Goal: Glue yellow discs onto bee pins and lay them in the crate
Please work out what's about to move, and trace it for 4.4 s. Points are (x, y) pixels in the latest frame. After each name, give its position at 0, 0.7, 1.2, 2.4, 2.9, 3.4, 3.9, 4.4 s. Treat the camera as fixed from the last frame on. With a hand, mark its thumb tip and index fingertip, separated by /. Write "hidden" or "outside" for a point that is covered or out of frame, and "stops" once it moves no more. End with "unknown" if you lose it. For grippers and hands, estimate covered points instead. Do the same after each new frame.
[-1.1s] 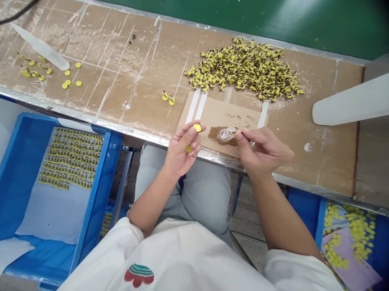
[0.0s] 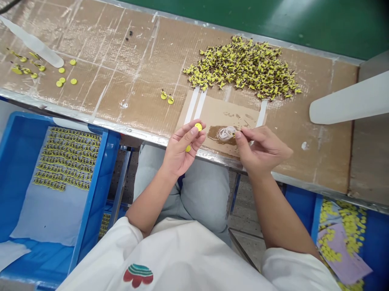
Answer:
yellow disc: (199, 127) (207, 134) (214, 140) (214, 140) (213, 141) (210, 142) (198, 138) (188, 137)
yellow and brown bee pin: (235, 132) (248, 136) (224, 141) (219, 141) (217, 142) (212, 143) (199, 139) (190, 139)
yellow disc: (188, 149) (195, 156) hidden (194, 150) (194, 152) (191, 151) (179, 154) (171, 152)
left hand: (197, 128)/(198, 121) (205, 133)/(205, 128) (213, 140)/(213, 134) (213, 140)/(212, 134) (213, 142)/(212, 135) (211, 143)/(209, 136) (199, 142)/(199, 131) (189, 142)/(189, 131)
right hand: (235, 135)/(241, 130) (252, 135)/(263, 132) (230, 141)/(238, 137) (225, 142)/(232, 138) (223, 145)/(230, 139) (218, 146)/(225, 139) (204, 140)/(211, 135) (194, 136)/(201, 133)

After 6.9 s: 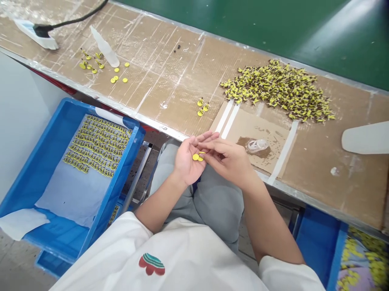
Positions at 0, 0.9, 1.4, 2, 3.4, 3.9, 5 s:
yellow disc: (200, 158) (239, 170) (220, 145) (221, 144) (233, 137) stops
yellow and brown bee pin: hidden hidden hidden (266, 101) (269, 143) (269, 144) (290, 147)
yellow disc: hidden hidden (209, 163) (210, 160) hidden (220, 157) (220, 158)
left hand: (198, 136)/(212, 133) (241, 174)/(242, 164) (220, 144)/(219, 141) (222, 143)/(221, 139) (235, 140)/(231, 132) stops
right hand: (204, 154)/(199, 145) (243, 170)/(240, 160) (277, 119)/(282, 112) (270, 103)/(266, 105) (273, 146)/(272, 142) (274, 147)/(276, 143) (293, 147)/(306, 143)

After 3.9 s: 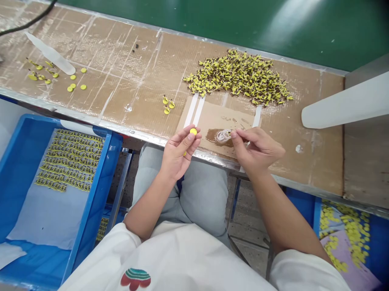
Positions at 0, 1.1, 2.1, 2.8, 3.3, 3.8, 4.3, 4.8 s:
yellow disc: (193, 132) (195, 133) (206, 144) (206, 145) (204, 145) (200, 143) (196, 141) (189, 141)
yellow and brown bee pin: (230, 133) (245, 134) (213, 143) (209, 145) (207, 145) (203, 144) (198, 141) (191, 143)
left hand: (194, 134)/(193, 127) (193, 134)/(193, 128) (204, 141)/(209, 138) (204, 144)/(207, 140) (203, 143)/(206, 140) (201, 149)/(201, 138) (196, 147)/(195, 135) (187, 148)/(185, 135)
right hand: (234, 136)/(236, 132) (247, 133)/(257, 127) (217, 147)/(223, 139) (214, 151)/(218, 143) (212, 152)/(214, 144) (207, 152)/(208, 146) (200, 141)/(204, 134) (188, 143)/(194, 136)

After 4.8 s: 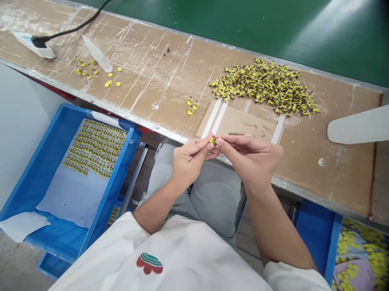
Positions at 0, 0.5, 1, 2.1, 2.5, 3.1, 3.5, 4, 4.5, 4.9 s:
yellow disc: (213, 141) (192, 127) hidden (197, 114) stops
yellow and brown bee pin: (215, 142) (195, 128) hidden (197, 112) stops
yellow disc: hidden hidden (172, 153) (194, 152) (202, 157) (201, 155) (200, 151) (202, 145) (219, 121) (216, 122)
yellow and brown bee pin: hidden hidden hidden hidden hidden hidden (274, 113) (284, 118) (274, 128) (261, 137)
yellow disc: hidden hidden (169, 154) (180, 158) hidden hidden hidden hidden hidden hidden
left hand: (215, 146)/(214, 134) (187, 131)/(192, 127) (169, 133)/(178, 132) (184, 141)/(191, 137) (203, 161)/(205, 152) (201, 155)/(200, 150) (201, 154)/(199, 146) (203, 148)/(201, 140) (220, 126)/(219, 116) (217, 121)/(218, 116)
right hand: (217, 141)/(223, 135) (195, 126)/(200, 122) (197, 113)/(198, 111) (194, 156)/(197, 146) (203, 161)/(210, 152) (282, 115)/(287, 110) (273, 116)/(276, 109) (288, 116)/(291, 113) (279, 127)/(284, 124) (266, 138)/(270, 138)

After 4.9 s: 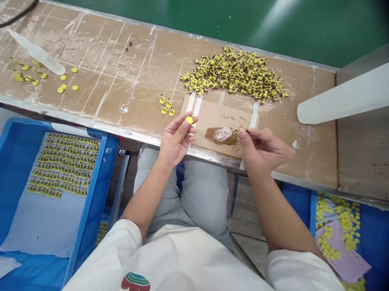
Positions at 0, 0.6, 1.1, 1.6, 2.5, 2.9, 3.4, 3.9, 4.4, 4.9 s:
yellow disc: (189, 120) (189, 120) (189, 119) (189, 119) (191, 121) (205, 135) (215, 145) (213, 144) stops
yellow and brown bee pin: (236, 131) (227, 132) (236, 134) (233, 135) (240, 134) (257, 135) (227, 145) (221, 144) (219, 144) (216, 144)
left hand: (190, 120)/(190, 114) (189, 117)/(192, 114) (189, 118)/(191, 114) (189, 117)/(192, 114) (192, 121)/(193, 115) (204, 133)/(205, 128) (213, 143)/(217, 138) (212, 143)/(215, 137) stops
right hand: (241, 132)/(245, 130) (231, 133)/(234, 131) (241, 135)/(243, 131) (236, 136)/(239, 132) (244, 132)/(247, 130) (264, 134)/(268, 131) (232, 146)/(240, 142) (227, 146)/(234, 141) (226, 144)/(231, 140) (222, 147)/(228, 141)

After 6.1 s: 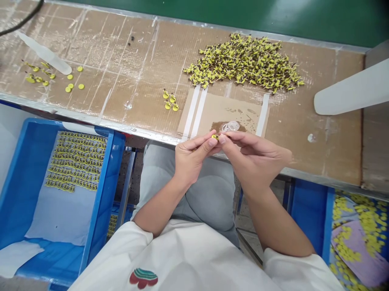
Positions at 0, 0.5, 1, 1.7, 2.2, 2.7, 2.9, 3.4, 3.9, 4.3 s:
yellow disc: (214, 137) (213, 134) (202, 135) (182, 131) (177, 108) (171, 115) stops
yellow and brown bee pin: (217, 138) (215, 135) (204, 136) (183, 132) (180, 106) (172, 112) stops
yellow disc: hidden hidden hidden hidden (163, 150) (147, 147) (148, 147) (155, 148) (185, 153) (200, 156)
left hand: (217, 138)/(215, 132) (213, 140)/(213, 128) (203, 139)/(200, 128) (184, 134)/(183, 125) (154, 126)/(165, 117) (137, 130)/(146, 124) (138, 131)/(145, 125) (141, 129)/(156, 124) (181, 147)/(190, 139) (200, 157)/(208, 151)
right hand: (222, 138)/(228, 132) (218, 134)/(225, 130) (208, 133)/(212, 130) (187, 128)/(191, 126) (178, 104)/(185, 100) (172, 114)/(173, 111) (171, 115)/(175, 108) (161, 153)/(156, 148) (186, 152)/(196, 142) (201, 157)/(210, 145)

